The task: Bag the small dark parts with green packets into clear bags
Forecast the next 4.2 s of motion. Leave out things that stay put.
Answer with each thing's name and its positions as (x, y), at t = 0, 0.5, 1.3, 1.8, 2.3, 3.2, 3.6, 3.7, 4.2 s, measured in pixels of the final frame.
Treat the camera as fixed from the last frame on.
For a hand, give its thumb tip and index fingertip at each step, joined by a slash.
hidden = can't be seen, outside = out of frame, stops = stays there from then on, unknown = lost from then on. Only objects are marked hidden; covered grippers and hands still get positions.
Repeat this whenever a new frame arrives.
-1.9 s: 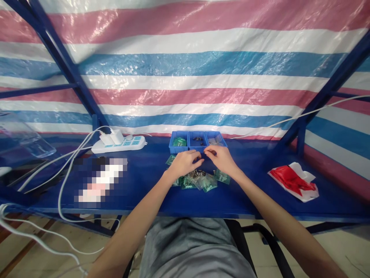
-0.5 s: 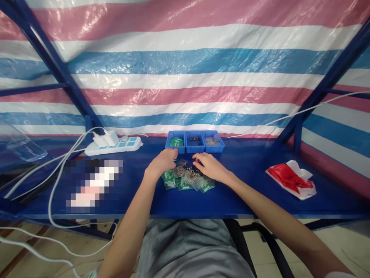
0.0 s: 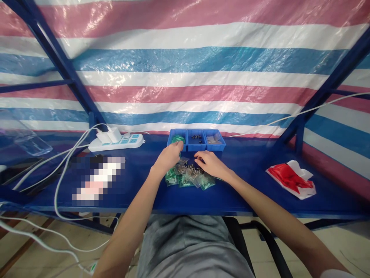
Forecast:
green packet: (179, 147) (193, 152) (199, 153) (198, 148) (200, 147) (196, 146) (178, 131) (179, 138) (179, 138)
left hand: (175, 153)/(182, 152) (188, 151)/(194, 147) (192, 152)/(195, 151) (196, 152)/(195, 146) (194, 152)/(197, 148) (193, 151)/(194, 151) (177, 136)/(177, 135) (177, 137)/(178, 136) (184, 146)/(185, 146)
right hand: (196, 160)/(194, 159) (196, 153)/(199, 158) (201, 147)/(202, 148) (199, 147)/(198, 153) (202, 144)/(199, 153) (200, 147)/(199, 142) (200, 149)/(199, 146) (200, 149)/(200, 147) (196, 159)/(193, 160)

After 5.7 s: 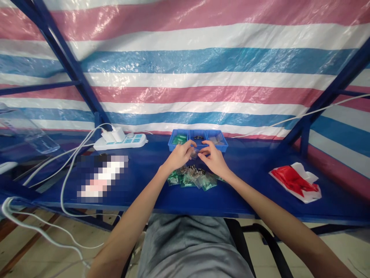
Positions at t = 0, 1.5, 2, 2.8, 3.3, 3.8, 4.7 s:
small clear bag: (194, 153) (198, 150) (198, 150) (199, 150) (213, 140) stops
left hand: (193, 148)/(197, 148) (197, 156)/(198, 147) (196, 152)/(199, 151) (196, 152)/(198, 150) (196, 152)/(197, 151) (195, 151)/(196, 151) (193, 155)/(195, 155)
right hand: (199, 155)/(201, 144) (200, 151)/(199, 155) (203, 145)/(199, 153) (204, 150)/(201, 150) (215, 140)/(211, 140) (215, 144)/(214, 144) (221, 181)/(218, 169)

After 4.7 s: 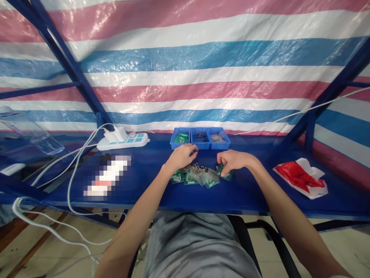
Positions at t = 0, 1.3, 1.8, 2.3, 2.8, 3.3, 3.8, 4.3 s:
green packet: (223, 171) (205, 152) (203, 147) (204, 149) (203, 147) (206, 147) (205, 152) (198, 140)
left hand: (196, 153)/(197, 153) (201, 153)/(202, 150) (200, 151)/(197, 149) (201, 154)/(203, 146) (203, 155)/(199, 152) (202, 153)/(205, 152) (202, 157)/(203, 149) (195, 142)/(196, 141)
right hand: (223, 178)/(221, 166) (205, 145)/(205, 148) (202, 148)/(202, 151) (204, 146)/(204, 150) (207, 147)/(207, 147) (209, 141)/(205, 150) (206, 143)/(205, 155) (205, 145)/(199, 143)

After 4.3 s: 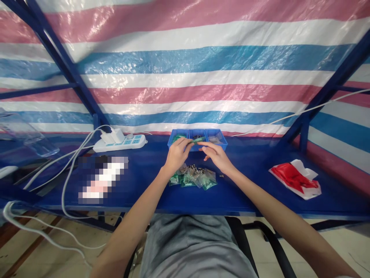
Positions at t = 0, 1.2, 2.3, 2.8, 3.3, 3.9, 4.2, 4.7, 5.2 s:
green packet: (195, 141) (179, 140) stops
small dark part: (221, 176) (219, 171) (198, 157) (199, 156) (197, 156) (199, 154) stops
left hand: (192, 144)/(193, 142) (193, 155)/(196, 154) (199, 158)/(197, 158) (200, 158)/(198, 157) (197, 156)/(199, 155) stops
right hand: (202, 147)/(197, 145) (221, 175)/(222, 175) (201, 156)/(198, 157) (202, 157)/(197, 157) (199, 156)/(200, 160) (202, 155)/(198, 155) (202, 156)/(198, 155) (199, 155)/(202, 158) (202, 152)/(201, 153)

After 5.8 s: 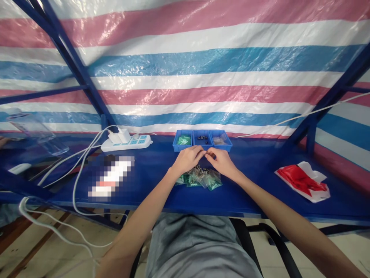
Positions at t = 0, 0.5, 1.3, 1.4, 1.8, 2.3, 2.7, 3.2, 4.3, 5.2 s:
small clear bag: hidden hidden (211, 171) (212, 170) (215, 165) (208, 157) (205, 152) (205, 151) (205, 154) (206, 149)
left hand: (204, 151)/(202, 154) (196, 151)/(197, 151) (197, 155)/(198, 155) (197, 155)/(198, 155) (198, 156)/(199, 156) (206, 157)/(208, 158) (201, 150)/(203, 151) (202, 154)/(206, 150) (203, 153)/(203, 154) (202, 152)/(205, 148)
right hand: (206, 155)/(207, 158) (205, 152)/(205, 151) (213, 175)/(211, 169) (214, 173)/(211, 169) (212, 163)/(210, 160) (208, 153)/(209, 153) (210, 153)/(207, 154) (208, 154)/(206, 153) (208, 156)/(205, 157) (208, 149)/(205, 152)

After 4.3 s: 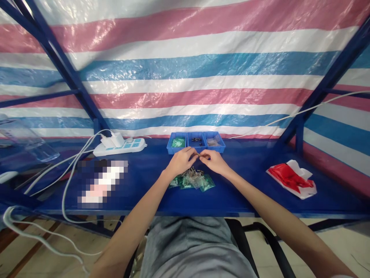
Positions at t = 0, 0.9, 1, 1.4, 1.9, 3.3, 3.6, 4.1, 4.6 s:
small clear bag: (199, 156) (199, 152) (198, 151) (199, 155) (203, 146) (212, 142) stops
left hand: (197, 156)/(197, 157) (196, 155)/(199, 150) (196, 155)/(199, 148) (195, 154)/(200, 154) (194, 153)/(197, 146) (193, 154)/(196, 152) stops
right hand: (201, 158)/(199, 160) (201, 152)/(199, 154) (202, 153)/(199, 153) (202, 161)/(196, 155) (207, 148)/(208, 147) (200, 169)/(198, 172) (199, 167)/(198, 169) (201, 165)/(199, 167) (203, 164)/(199, 166)

